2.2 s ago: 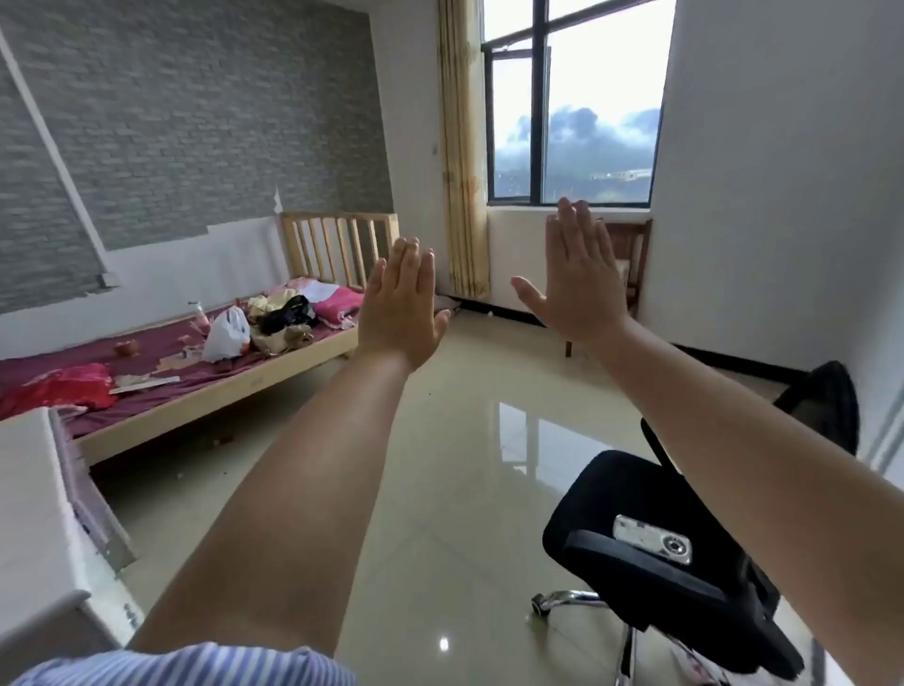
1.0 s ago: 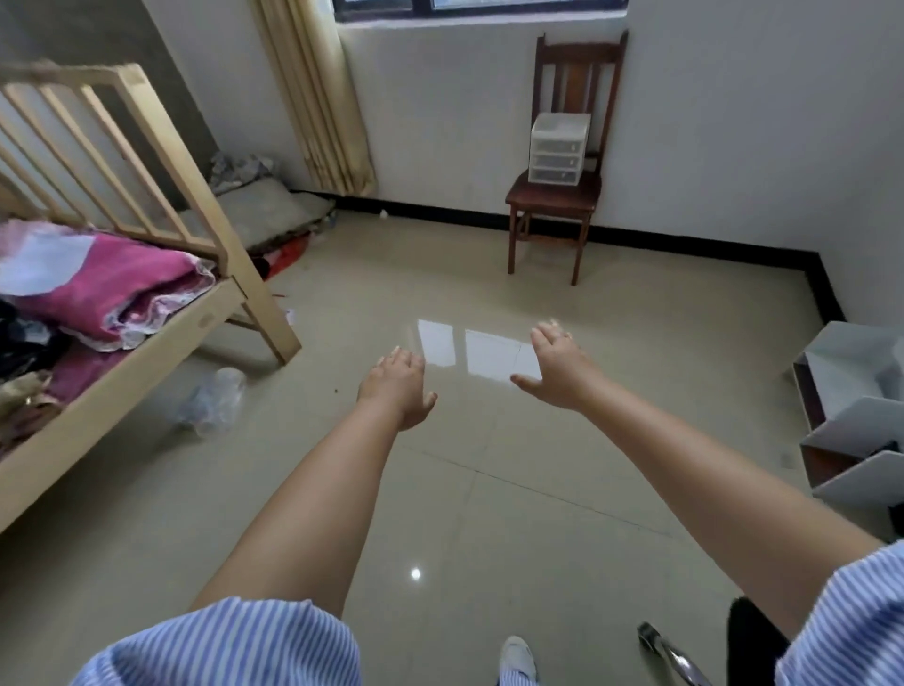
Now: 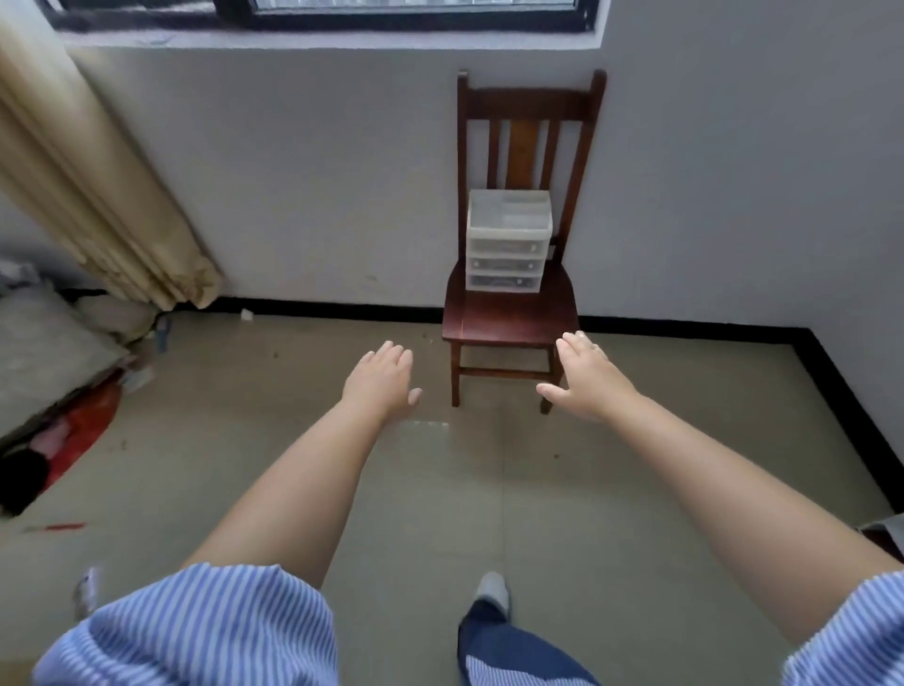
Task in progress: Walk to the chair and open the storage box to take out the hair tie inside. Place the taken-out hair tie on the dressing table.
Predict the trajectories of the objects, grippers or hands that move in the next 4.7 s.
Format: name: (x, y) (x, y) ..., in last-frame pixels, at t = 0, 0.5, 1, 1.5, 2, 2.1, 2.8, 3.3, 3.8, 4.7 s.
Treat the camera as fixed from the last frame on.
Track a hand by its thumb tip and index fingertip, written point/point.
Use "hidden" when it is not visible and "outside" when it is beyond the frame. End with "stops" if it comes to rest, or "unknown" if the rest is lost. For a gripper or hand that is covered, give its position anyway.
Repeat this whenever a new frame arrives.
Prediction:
clear plastic storage box drawer: (506, 249) (506, 249) (507, 227) (507, 218) (507, 190) (507, 190) (507, 190) (507, 190) hidden hidden
grey-white scrunchie: hidden hidden hidden (510, 248) (510, 248) (512, 251) (487, 244) (491, 233) (622, 233) hidden
yellow hair tie: hidden hidden hidden hidden (528, 250) (529, 250) (516, 293) (510, 253) (633, 239) hidden
left hand: (416, 383)/(403, 347) (444, 237)/(438, 221) (477, 230)/(481, 223) (478, 239)/(479, 227) (478, 277)/(487, 268) (496, 273)/(503, 267) (484, 266)/(479, 257) (483, 241)/(480, 250) (628, 228)/(623, 234) unknown
right hand: (537, 383)/(561, 337) (509, 240)/(525, 226) (499, 237)/(504, 245) (505, 272)/(508, 266) (527, 261)/(530, 264) (532, 263)/(531, 261) (511, 291)/(507, 295) (515, 255)/(510, 260) (640, 250)/(636, 251) unknown

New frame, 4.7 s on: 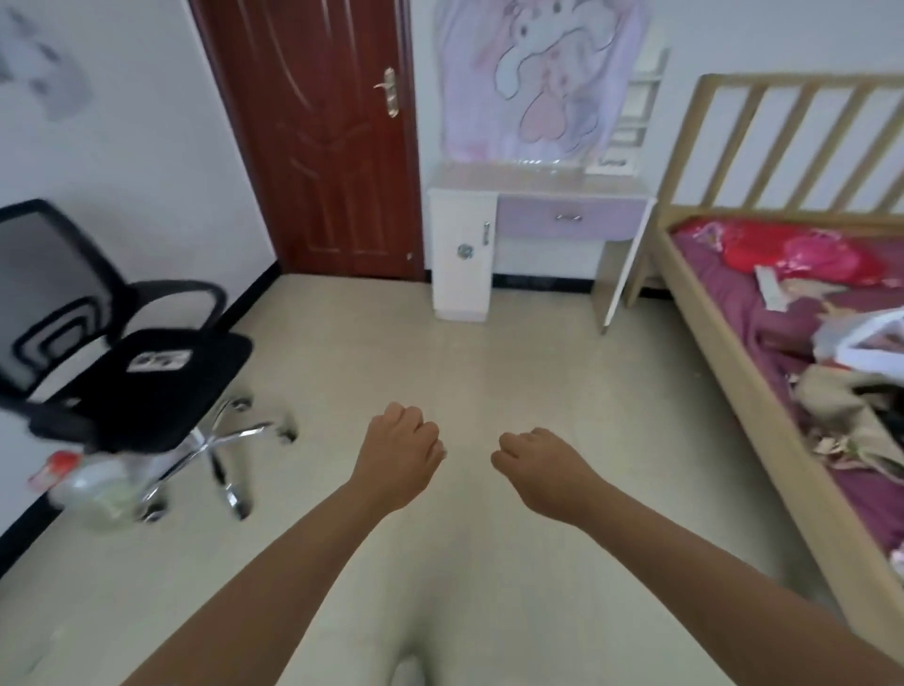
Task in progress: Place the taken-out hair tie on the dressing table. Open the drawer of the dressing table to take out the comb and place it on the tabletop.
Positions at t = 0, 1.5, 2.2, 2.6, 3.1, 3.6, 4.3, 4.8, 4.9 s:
grey-white scrunchie: hidden (535, 159) (538, 177) stops
yellow hair tie: hidden (568, 164) (558, 178) stops
lilac-fronted wooden drawer: (569, 218) (569, 218) (569, 218) (569, 218) (571, 221) (575, 227) (566, 245) stops
teal wide-tooth comb: hidden hidden hidden hidden hidden (566, 166) (566, 166) (549, 200) (547, 194)
teal tail comb: hidden hidden hidden hidden hidden (570, 165) (570, 165) (551, 215) (551, 210)
left hand: (428, 458)/(414, 467) (534, 153)/(529, 159) (538, 180)/(538, 180) (540, 195)/(538, 189) (540, 218)/(539, 204) (542, 212)/(540, 213) (544, 224)/(538, 229) (530, 237)/(526, 237) (530, 232)/(526, 234)
right hand: (540, 510)/(523, 495) (571, 152)/(568, 158) (561, 185)/(559, 183) (576, 192)/(574, 194) (573, 232)/(573, 227) (574, 229)/(576, 231) (571, 219)/(572, 222) (560, 239)/(555, 240) (560, 237)/(555, 238)

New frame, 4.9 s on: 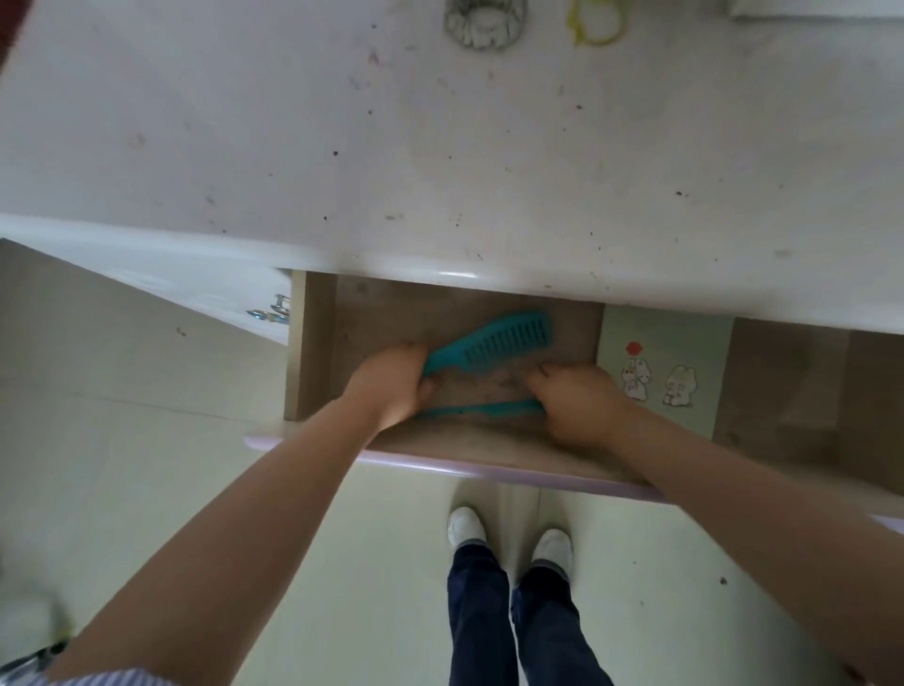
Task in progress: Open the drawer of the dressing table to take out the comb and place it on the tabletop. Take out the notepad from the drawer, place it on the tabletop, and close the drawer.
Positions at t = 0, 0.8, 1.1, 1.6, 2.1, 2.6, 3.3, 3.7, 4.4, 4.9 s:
lilac-fronted wooden drawer: (558, 453) (558, 453) (558, 453) (558, 453) (558, 453) (558, 453) (558, 453) (577, 440) (589, 361) (585, 329)
teal wide-tooth comb: (466, 352) (174, 55) (219, 58) (265, 94) stops
teal tail comb: (492, 409) (322, 123) (363, 117) (351, 123) stops
green notepad with cartoon rabbits: (664, 368) (664, 368) (664, 368) (664, 368) (658, 367) (733, 453) (802, 191) (811, 185) stops
left hand: (429, 371)/(420, 355) (235, 138)/(219, 108) (234, 136)/(219, 117) (381, 290)/(391, 277) (617, 382)/(600, 380) (652, 462)/(638, 501) (748, 220)/(704, 213) (598, 545)/(613, 430) (646, 378)/(576, 276) (601, 345)/(583, 253)
right hand: (546, 406)/(530, 381) (360, 41)/(344, 61) (382, 41)/(407, 43) (452, 261)/(463, 278) (669, 386)/(706, 373) (759, 451)/(758, 457) (897, 217)/outside (746, 559)/(736, 439) (761, 423)/(838, 285) (756, 383)/(830, 261)

